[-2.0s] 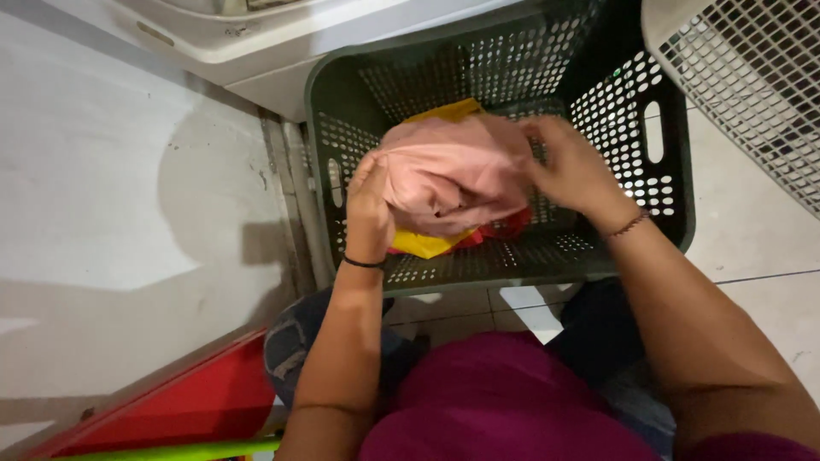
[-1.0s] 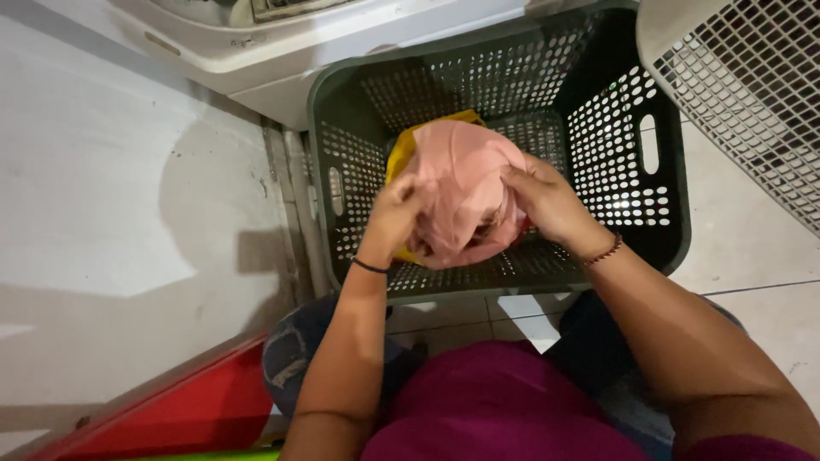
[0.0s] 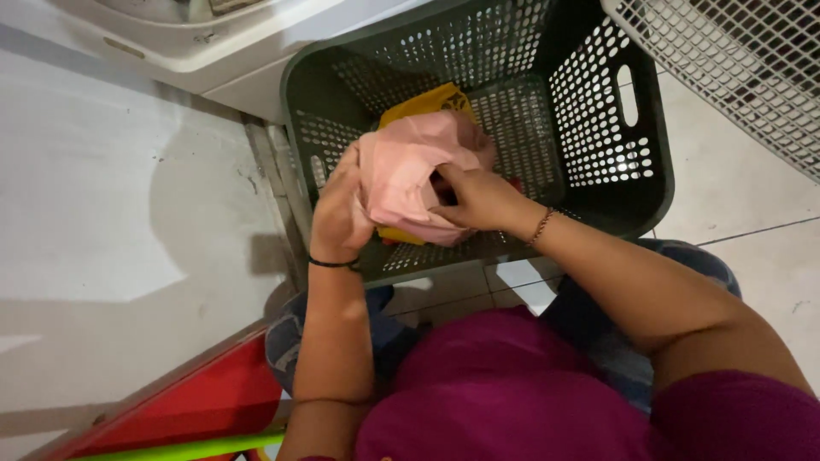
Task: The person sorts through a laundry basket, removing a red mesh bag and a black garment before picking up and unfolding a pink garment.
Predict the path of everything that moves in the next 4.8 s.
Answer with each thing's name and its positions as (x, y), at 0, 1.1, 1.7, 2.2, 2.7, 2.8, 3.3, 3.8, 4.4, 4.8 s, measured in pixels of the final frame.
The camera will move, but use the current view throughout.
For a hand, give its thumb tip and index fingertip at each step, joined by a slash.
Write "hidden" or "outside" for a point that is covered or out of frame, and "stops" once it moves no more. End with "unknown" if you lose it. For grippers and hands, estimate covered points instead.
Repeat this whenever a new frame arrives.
pink garment: (420, 173) (437, 161) (435, 169) (450, 172) (442, 168) (445, 164) (431, 134) (435, 143) (456, 188) (446, 199)
left hand: (352, 166)/(381, 135) (436, 179)/(434, 157) (413, 168)/(424, 152) (421, 168)/(428, 169) (408, 163)/(417, 160) (403, 160)/(410, 159) (274, 135)/(308, 133) (280, 123)/(327, 111) (471, 155)/(460, 144) (444, 150)/(439, 144)
right hand: (435, 208)/(434, 174) (446, 175)/(428, 159) (447, 166)/(447, 142) (483, 119)/(478, 118) (458, 151)/(455, 151) (472, 128)/(471, 133) (629, 25)/(627, 39) (641, 27)/(638, 36) (480, 125)/(478, 126) (452, 147)/(448, 137)

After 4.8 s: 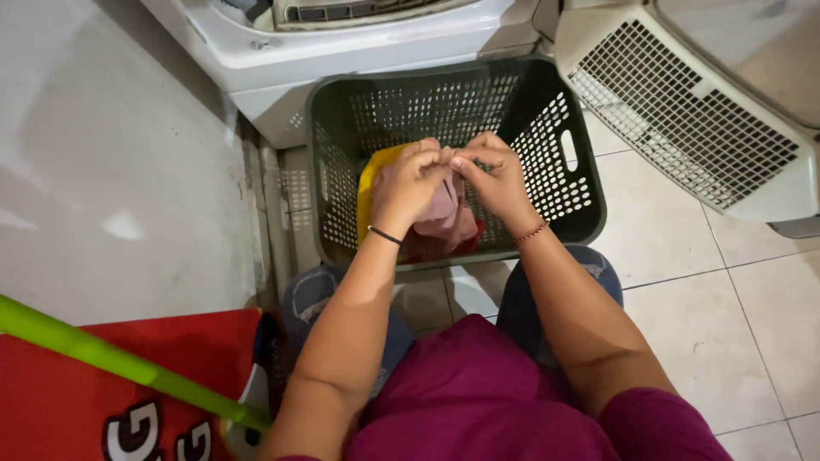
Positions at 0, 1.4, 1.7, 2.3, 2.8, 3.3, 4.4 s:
pink garment: (442, 207) (421, 178) (418, 193) (485, 158) (433, 174) (418, 184) (403, 192)
left hand: (446, 167)/(441, 164) (360, 140)/(385, 131) (386, 152)/(405, 134) (446, 217)/(434, 189) (401, 158)/(406, 167) (388, 173)/(382, 138) (384, 157)/(390, 141)
right hand: (453, 164)/(451, 157) (466, 159)/(470, 137) (441, 172)/(434, 176) (550, 115)/(547, 95) (467, 172)/(464, 149) (470, 147)/(463, 156) (423, 195)/(419, 181)

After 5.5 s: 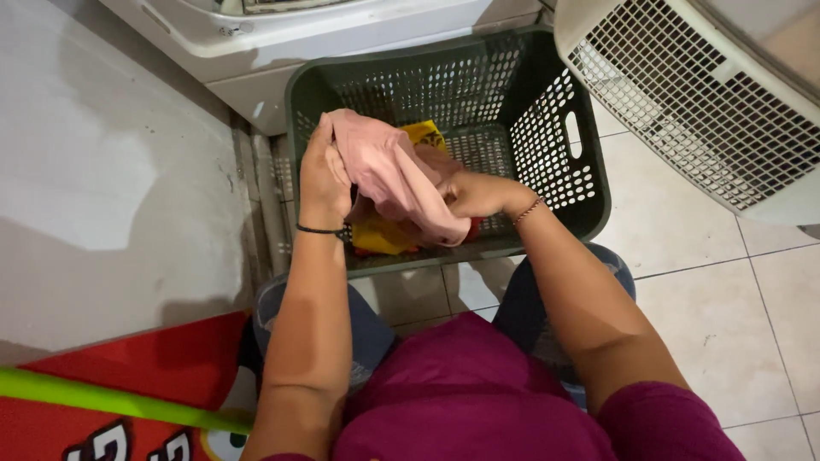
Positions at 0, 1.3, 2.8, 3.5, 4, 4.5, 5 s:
pink garment: (395, 175) (406, 171) (419, 182) (421, 180) (425, 179) (420, 168) (409, 164)
left hand: (321, 120)/(346, 114) (338, 121)/(350, 118) (398, 155)/(400, 157) (402, 156)/(404, 155) (406, 159)/(409, 158) (355, 136)/(358, 137) (322, 138)/(338, 140)
right hand: (438, 219)/(434, 218) (464, 138)/(464, 147) (434, 167)/(433, 162) (436, 164)/(438, 165) (433, 176)/(427, 131) (499, 121)/(492, 115) (530, 113)/(539, 92)

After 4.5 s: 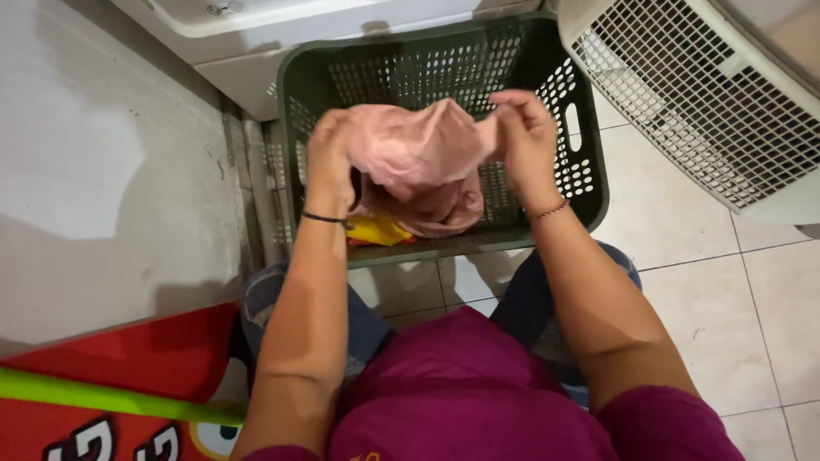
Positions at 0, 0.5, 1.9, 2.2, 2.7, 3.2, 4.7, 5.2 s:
pink garment: (420, 156) (410, 151) (456, 174) (465, 164) (461, 173) (444, 168) (360, 153) (320, 156)
left hand: (353, 121)/(356, 121) (320, 121)/(336, 124) (396, 157)/(386, 127) (455, 215)/(452, 176) (440, 205)/(442, 181) (451, 184)/(441, 134) (287, 128)/(309, 108) (285, 180)/(299, 136)
right hand: (504, 110)/(497, 103) (536, 102)/(546, 80) (543, 112)/(531, 113) (534, 114)/(522, 116) (525, 121)/(514, 121) (463, 170)/(463, 163) (472, 162)/(460, 135) (451, 163)/(443, 143)

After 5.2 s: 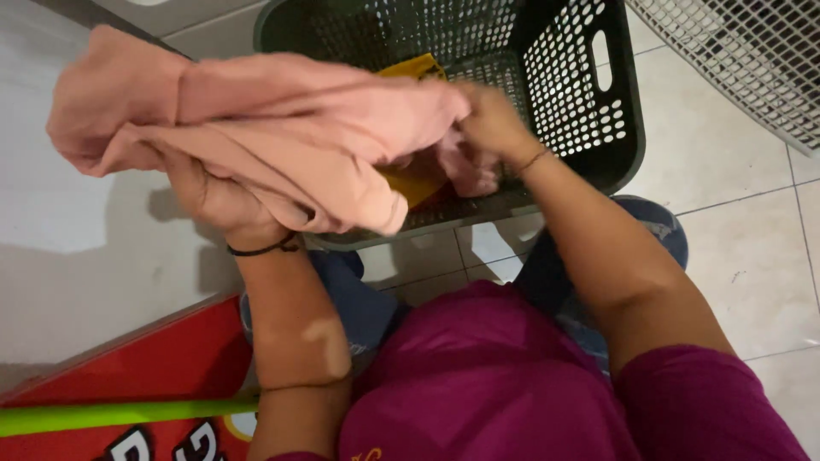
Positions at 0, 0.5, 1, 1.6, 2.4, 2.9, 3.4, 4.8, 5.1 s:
pink garment: (295, 128) (419, 109) (466, 129) (396, 125) (426, 130) (427, 137) (425, 143) (456, 139) (438, 134)
left hand: (251, 165)/(254, 114) (330, 100)/(303, 68) (475, 201)/(468, 185) (323, 86)/(357, 72) (383, 108)/(399, 100) (382, 93)/(407, 97) (411, 136)/(378, 103) (368, 116)/(381, 95) (360, 119)/(383, 95)
right hand: (448, 118)/(438, 95) (513, 60)/(491, 64) (487, 67)/(464, 75) (441, 144)/(434, 93) (475, 86)/(448, 71) (462, 95)/(446, 103) (463, 100)/(453, 127) (554, 36)/(541, 55) (537, 39)/(530, 46)

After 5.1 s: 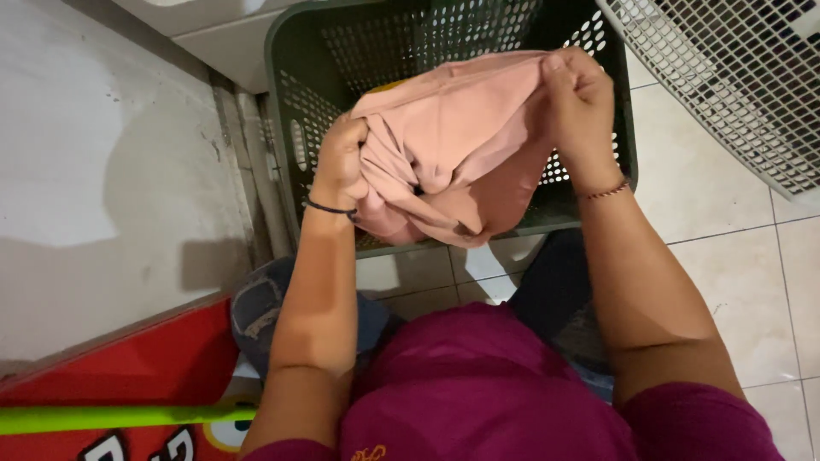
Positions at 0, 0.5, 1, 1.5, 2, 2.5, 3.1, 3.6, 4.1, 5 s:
pink garment: (448, 147) (404, 170) (406, 149) (435, 137) (422, 138) (420, 128) (402, 150) (455, 119) (477, 133) (414, 156)
left hand: (372, 128)/(396, 106) (363, 130)/(386, 110) (334, 98)/(350, 73) (412, 142)/(407, 109) (395, 135)/(406, 116) (395, 138)/(405, 113) (366, 128)/(355, 111) (443, 169)/(438, 134) (451, 165)/(457, 142) (356, 119)/(360, 104)
right hand: (550, 63)/(541, 69) (441, 198)/(420, 137) (464, 133)/(450, 129) (489, 109)/(471, 101) (486, 116)/(490, 84) (438, 153)/(443, 137) (463, 132)/(454, 133) (506, 105)/(476, 97) (551, 80)/(507, 69) (439, 155)/(451, 152)

